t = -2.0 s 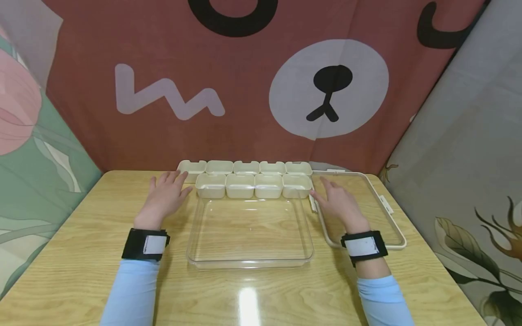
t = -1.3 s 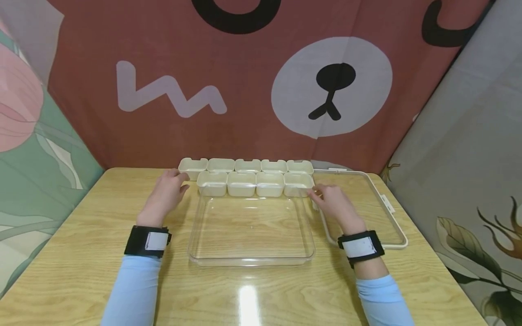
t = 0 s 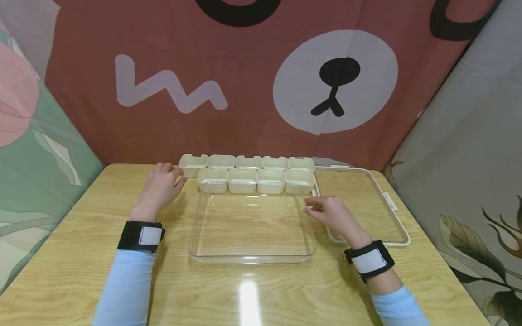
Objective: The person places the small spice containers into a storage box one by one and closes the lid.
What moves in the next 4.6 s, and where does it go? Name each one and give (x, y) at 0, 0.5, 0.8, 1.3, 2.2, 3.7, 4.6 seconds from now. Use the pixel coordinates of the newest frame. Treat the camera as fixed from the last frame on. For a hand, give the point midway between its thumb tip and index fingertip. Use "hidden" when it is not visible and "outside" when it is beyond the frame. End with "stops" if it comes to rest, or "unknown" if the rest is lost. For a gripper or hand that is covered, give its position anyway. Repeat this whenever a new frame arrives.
left hand: (186, 178) (185, 178) (184, 178) (183, 175) (197, 173) (207, 185) (205, 183)

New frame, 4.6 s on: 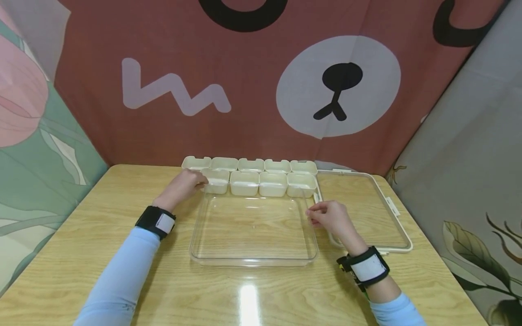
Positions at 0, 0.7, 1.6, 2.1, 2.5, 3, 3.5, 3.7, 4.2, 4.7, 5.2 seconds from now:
small cream spice container: (215, 182) (205, 182) (204, 173) (212, 172) (224, 186) (224, 195) (224, 199) stops
left hand: (208, 185) (197, 184) (196, 180) (205, 185) (215, 197) (215, 203) stops

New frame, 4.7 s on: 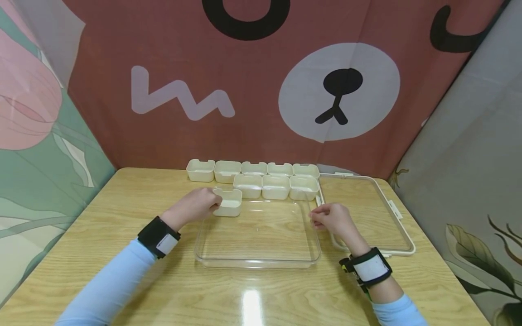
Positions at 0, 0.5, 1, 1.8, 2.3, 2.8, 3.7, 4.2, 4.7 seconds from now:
left hand: (217, 208) (218, 208) (222, 207) (229, 182) (237, 180) (240, 183) (236, 185) stops

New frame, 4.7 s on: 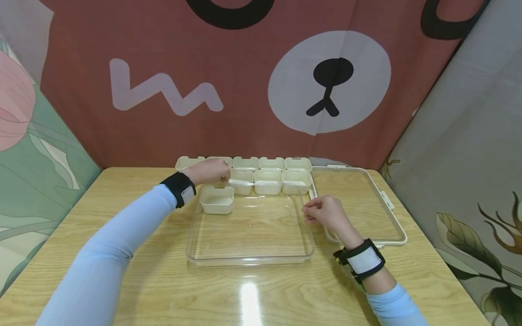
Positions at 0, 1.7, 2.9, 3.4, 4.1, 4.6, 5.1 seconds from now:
small cream spice container: (240, 182) (237, 176) (239, 170) (245, 174) (254, 190) (254, 198) (250, 200)
left hand: (225, 182) (227, 176) (227, 173) (233, 178) (237, 192) (238, 199) (236, 200)

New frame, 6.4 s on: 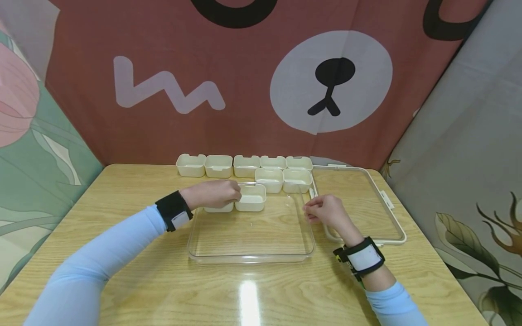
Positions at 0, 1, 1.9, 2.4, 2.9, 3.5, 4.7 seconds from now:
left hand: (237, 202) (238, 203) (252, 187) (257, 174) (260, 171) (261, 173) (260, 184)

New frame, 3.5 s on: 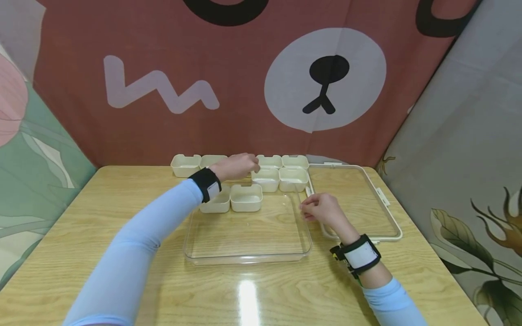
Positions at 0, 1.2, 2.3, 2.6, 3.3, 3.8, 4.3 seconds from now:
small cream spice container: (265, 179) (266, 179) (265, 179) (265, 179) (266, 174) (269, 168) (274, 172)
left hand: (257, 173) (256, 184) (253, 183) (251, 178) (254, 173) (259, 172) (261, 177)

